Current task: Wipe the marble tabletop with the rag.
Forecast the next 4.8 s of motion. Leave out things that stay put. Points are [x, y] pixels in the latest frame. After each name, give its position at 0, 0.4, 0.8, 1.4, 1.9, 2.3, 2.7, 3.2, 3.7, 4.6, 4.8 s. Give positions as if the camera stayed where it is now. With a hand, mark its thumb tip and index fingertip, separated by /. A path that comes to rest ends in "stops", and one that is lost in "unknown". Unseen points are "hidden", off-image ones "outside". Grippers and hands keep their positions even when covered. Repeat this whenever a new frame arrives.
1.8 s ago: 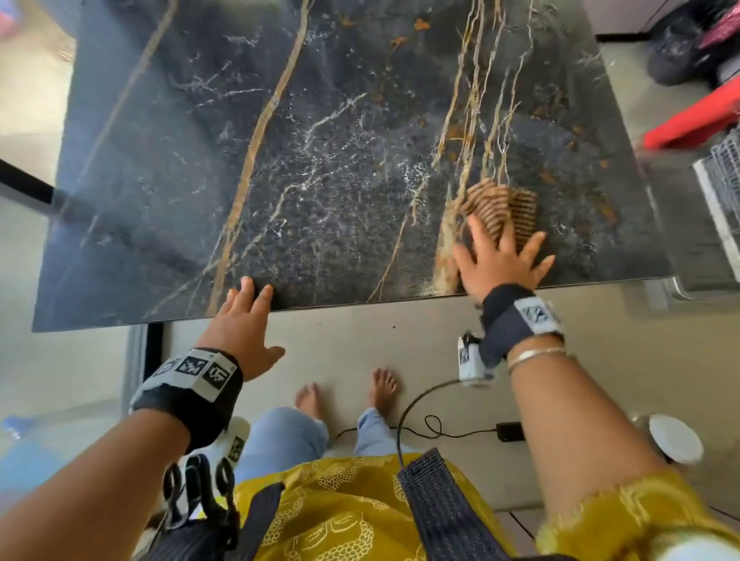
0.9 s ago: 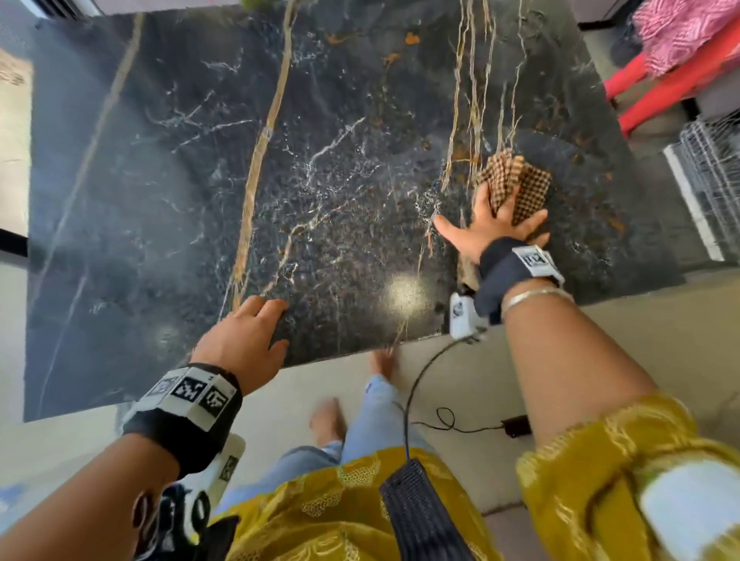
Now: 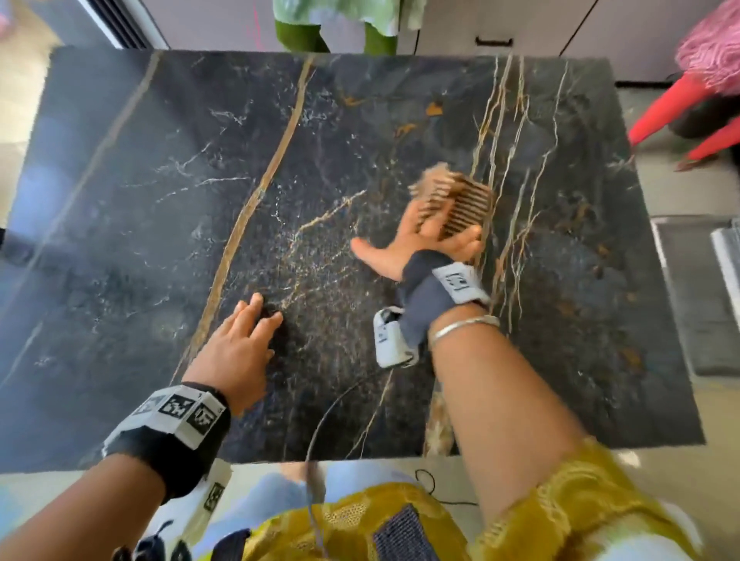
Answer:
brown checkered rag: [454, 200] [405, 249] [407, 139] [481, 136] [331, 149] [448, 76] [309, 57] [384, 67] [265, 50] [353, 278] [372, 337]
left hand: [267, 347]/[279, 304] [249, 375]/[259, 291] [261, 355]/[244, 252] [250, 301]/[256, 181] [248, 303]/[261, 194] [248, 302]/[262, 199] [251, 301]/[259, 194] [247, 302]/[261, 198] [250, 299]/[259, 190] [242, 292]/[241, 243] [289, 345]/[279, 297]
right hand: [349, 243]/[415, 201] [362, 322]/[384, 255] [322, 216]/[374, 150] [410, 189]/[458, 148] [297, 236]/[317, 171] [374, 119]/[424, 90] [268, 141]/[291, 84] [349, 116]/[365, 88] [230, 133]/[247, 77] [339, 377]/[333, 294] [362, 433]/[352, 360]

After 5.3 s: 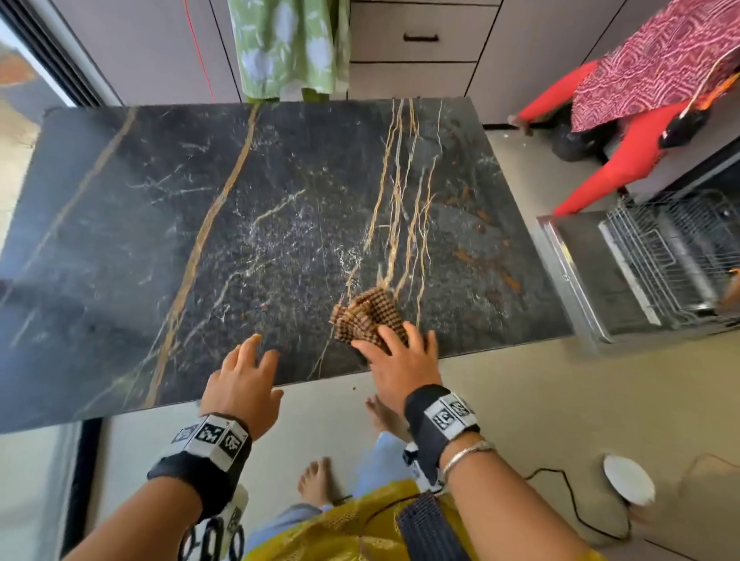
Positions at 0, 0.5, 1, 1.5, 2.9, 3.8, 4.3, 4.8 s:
brown checkered rag: [368, 318] [462, 264] [451, 300] [404, 261] [447, 183] [391, 144] [424, 146] [343, 152]
left hand: [284, 385]/[275, 349] [358, 369]/[344, 335] [358, 373]/[342, 338] [367, 368]/[347, 333] [344, 282]/[324, 241] [311, 246]/[311, 195] [314, 251]/[316, 190] [314, 250]/[317, 191]
right hand: [374, 365]/[355, 343] [413, 306]/[436, 270] [442, 350]/[436, 313] [391, 338]/[384, 281] [393, 232]/[420, 193] [359, 197]/[372, 162] [391, 192]/[407, 159] [336, 219]/[332, 170]

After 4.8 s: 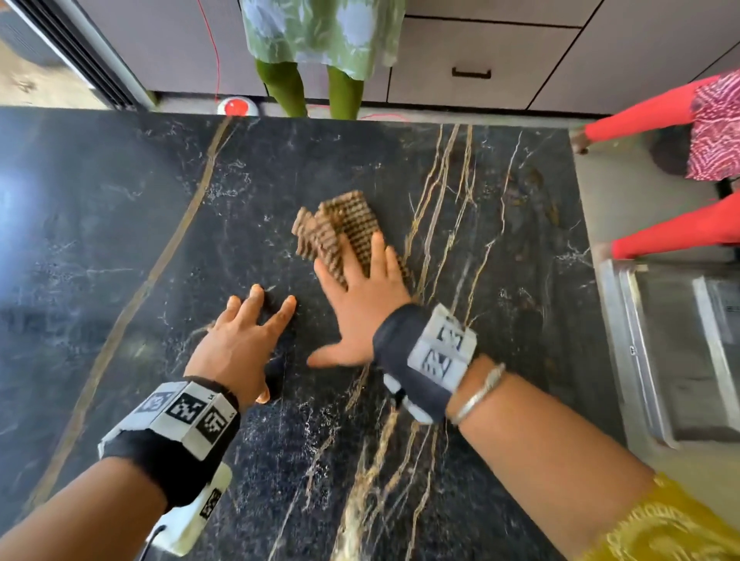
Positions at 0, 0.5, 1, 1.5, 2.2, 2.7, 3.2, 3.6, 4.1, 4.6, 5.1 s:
brown checkered rag: [339, 232] [386, 127] [561, 138] [468, 224] [585, 262] [610, 320] [462, 415] [626, 449] [473, 521] [617, 537] [545, 532]
left hand: [271, 391]/[290, 291] [269, 392]/[290, 290] [266, 390]/[290, 289] [268, 388]/[292, 288] [266, 389]/[279, 335] [279, 429]/[283, 375] [377, 489]/[347, 422] [409, 552]/[397, 470] [400, 553]/[388, 474] [397, 556]/[389, 474] outside/[387, 495]
right hand: [308, 355]/[320, 255] [334, 188]/[353, 139] [493, 171]/[528, 149] [389, 304]/[432, 229] [512, 300]/[541, 264] [509, 367]/[564, 310] [413, 534]/[427, 425] [543, 501]/[580, 433] outside/[451, 534] outside/[563, 532] outside/[520, 539]

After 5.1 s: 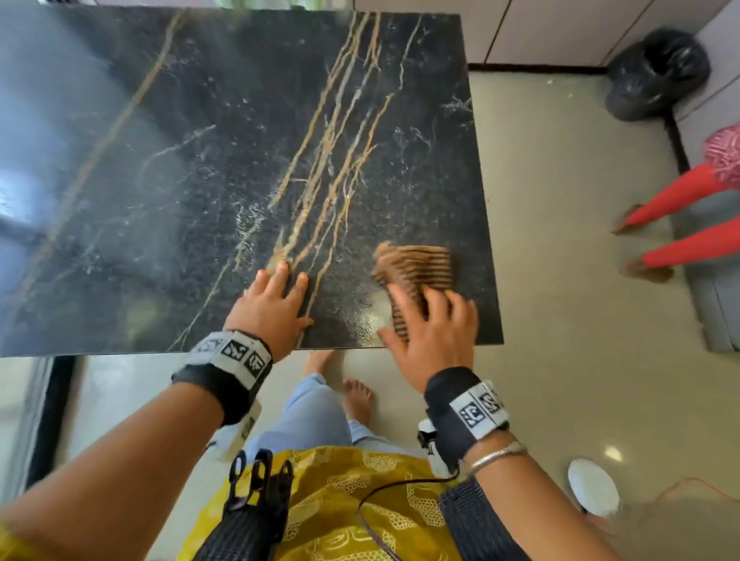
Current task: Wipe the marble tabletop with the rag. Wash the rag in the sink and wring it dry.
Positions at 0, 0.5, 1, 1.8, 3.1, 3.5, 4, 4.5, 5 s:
brown checkered rag: [414, 278] [369, 221] [159, 295] [478, 299] hidden hidden hidden hidden hidden
left hand: [309, 316]/[301, 267] [258, 337]/[240, 309] [151, 316]/[137, 338] [261, 270]/[239, 289] unknown
right hand: [382, 330]/[398, 289] [292, 273]/[341, 223] [179, 367]/[141, 329] [496, 354]/[461, 314] unknown

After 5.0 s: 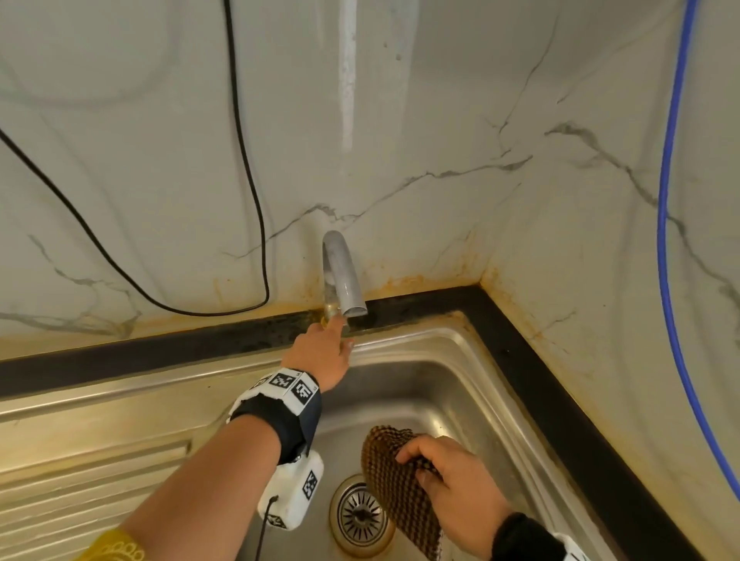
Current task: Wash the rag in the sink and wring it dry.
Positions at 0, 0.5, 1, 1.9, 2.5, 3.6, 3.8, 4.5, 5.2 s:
brown checkered rag: [399, 486] [402, 497] [412, 497] [319, 409] [339, 392] [353, 396] [360, 402] [340, 437] [356, 404]
left hand: [351, 340]/[346, 313] [360, 346]/[353, 308] [361, 354]/[329, 316] [317, 428]/[304, 406] [343, 390]/[320, 363] [384, 403]/[348, 355] [362, 392]/[360, 349] [368, 407]/[358, 384] [357, 374]/[338, 362]
right hand: [418, 469]/[395, 463] [417, 481]/[398, 478] [412, 469]/[397, 464] [339, 391]/[328, 365] [327, 375]/[325, 362] [344, 362]/[334, 358] [350, 367]/[336, 362] [332, 361]/[328, 380] [341, 363]/[339, 360]

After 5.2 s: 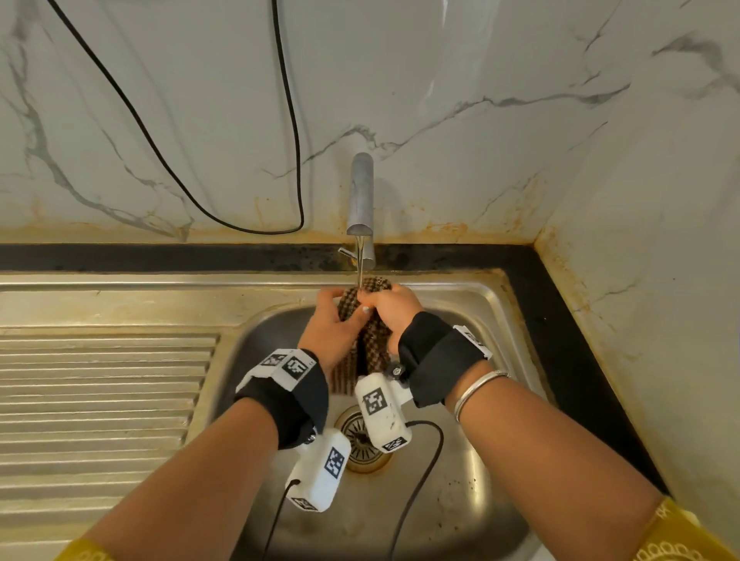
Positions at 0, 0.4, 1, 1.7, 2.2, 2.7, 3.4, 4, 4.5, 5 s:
brown checkered rag: [363, 333] [358, 354] [365, 329] [368, 327] [372, 347] [350, 350] [359, 341] [372, 317] [350, 346] [368, 327]
left hand: [366, 304]/[353, 290] [364, 343]/[357, 340] [368, 298]/[351, 308] [354, 320]/[345, 313] [359, 324]/[350, 294] [348, 334]/[350, 293] [355, 309]/[334, 285] [350, 314]/[320, 294] [337, 299]/[344, 321] [356, 334]/[353, 296]
right hand: [355, 292]/[356, 291] [351, 315]/[352, 313] [367, 299]/[357, 299] [396, 308]/[367, 309] [378, 343]/[377, 332] [357, 303]/[351, 332] [363, 291]/[359, 314] [371, 312]/[374, 296] [345, 300]/[345, 310] [363, 311]/[370, 291]

